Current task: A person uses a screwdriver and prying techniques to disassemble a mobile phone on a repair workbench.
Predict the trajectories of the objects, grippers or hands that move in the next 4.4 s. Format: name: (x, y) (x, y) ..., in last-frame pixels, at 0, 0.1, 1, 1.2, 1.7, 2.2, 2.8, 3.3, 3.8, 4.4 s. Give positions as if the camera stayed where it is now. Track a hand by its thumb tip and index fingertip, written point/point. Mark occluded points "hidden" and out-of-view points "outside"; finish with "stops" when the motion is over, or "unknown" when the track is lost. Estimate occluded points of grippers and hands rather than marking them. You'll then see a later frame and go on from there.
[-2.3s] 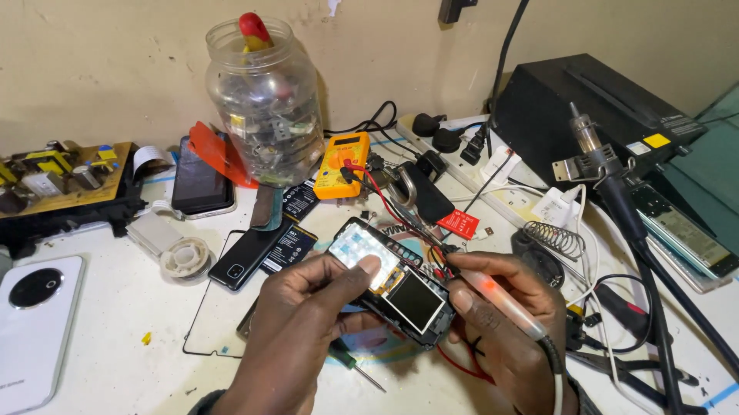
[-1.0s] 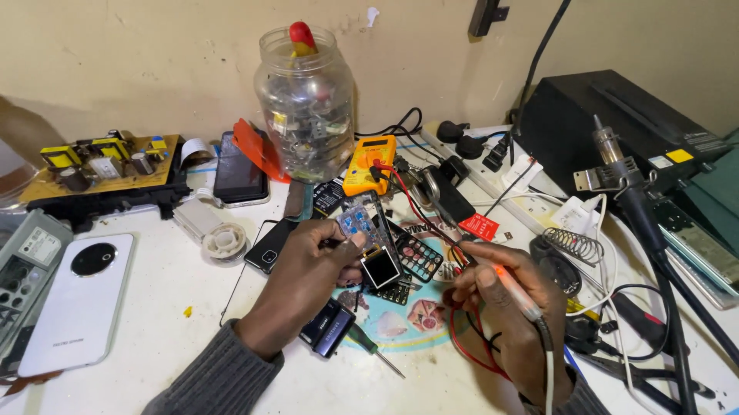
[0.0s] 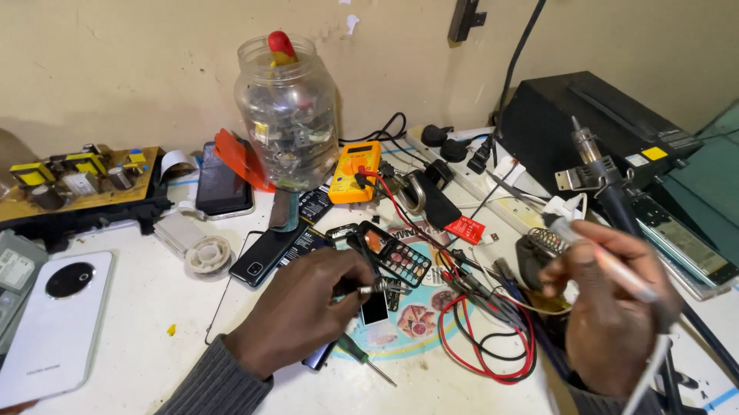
soldering iron with translucent glowing handle: (600, 257) (669, 267) (637, 275) (623, 282) (625, 286) (599, 286) (561, 286) (454, 253) (467, 256) (496, 232)
opened phone body with circuit board and screen: (369, 294) (371, 295) (382, 305) (374, 297) stops
green and brown sharpening stone: (284, 210) (284, 210) (284, 210) (284, 210) (284, 210) (284, 210) (284, 210) (282, 209) (275, 208) (329, 221)
left hand: (358, 295)/(367, 289) (352, 308)/(367, 299) (365, 301)/(368, 298) (332, 260)/(337, 261) (347, 280)/(351, 281) (262, 223)/(274, 230) (225, 200)/(234, 213) (277, 208)/(258, 205) (269, 197)/(249, 196) (311, 228)/(327, 212)
right hand: (579, 245)/(583, 234) (662, 251)/(646, 247) (611, 277)/(630, 258) (633, 306)/(629, 259) (610, 294)/(597, 259) unknown

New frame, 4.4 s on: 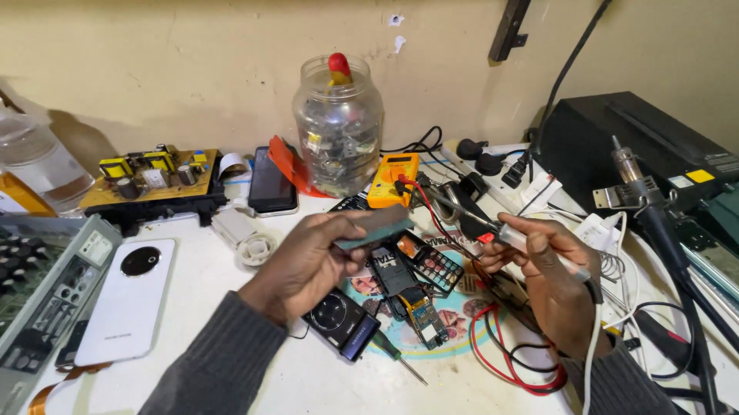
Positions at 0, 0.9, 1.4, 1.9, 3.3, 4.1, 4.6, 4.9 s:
soldering iron with translucent glowing handle: (533, 247) (553, 237) (539, 229) (541, 250) (525, 268) (521, 286) (519, 287) (509, 300)
green and brown sharpening stone: (373, 227) (402, 227) (400, 220) (279, 198) (258, 221) stops
white solder wire spool: (256, 249) (256, 249) (256, 249) (256, 249) (420, 262) (441, 285) (411, 279) (393, 302)
left hand: (359, 231)/(372, 218) (397, 243)/(413, 221) (393, 239)/(413, 211) (253, 199)/(280, 201) (432, 280)/(435, 252) (442, 281)/(467, 288) (452, 307)/(420, 255) (441, 301)/(438, 307)
right hand: (534, 238)/(504, 223) (522, 236)/(524, 230) (509, 232)/(514, 225) (510, 238)/(515, 234) (476, 285)/(483, 233) (469, 283)/(481, 261) (474, 290)/(480, 266) (458, 302)/(465, 278)

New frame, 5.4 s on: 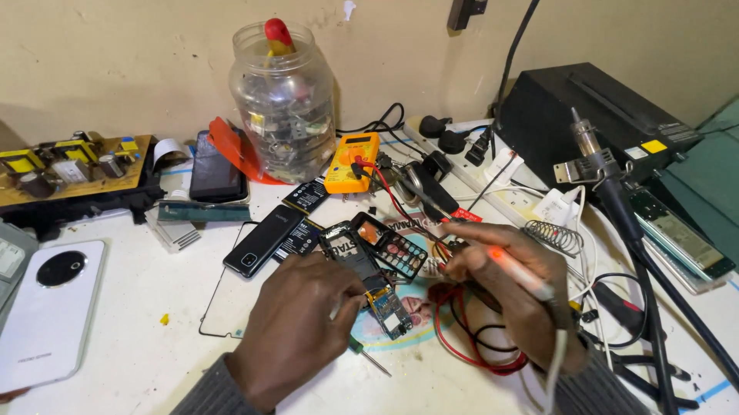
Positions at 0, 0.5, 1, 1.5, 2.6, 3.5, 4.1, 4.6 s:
soldering iron with translucent glowing handle: (502, 261) (426, 311) (432, 283) (537, 318) (499, 315) (498, 329) (489, 329) (492, 323)
left hand: (361, 299)/(362, 306) (349, 298)/(354, 309) (356, 285)/(362, 287) (359, 288)/(371, 279) stops
right hand: (469, 255)/(457, 230) (386, 338)/(403, 290) (415, 287)/(403, 255) (503, 300)/(494, 292) (480, 311)/(468, 295) (474, 326)/(462, 301) (464, 327)/(454, 304) (474, 322)/(460, 298)

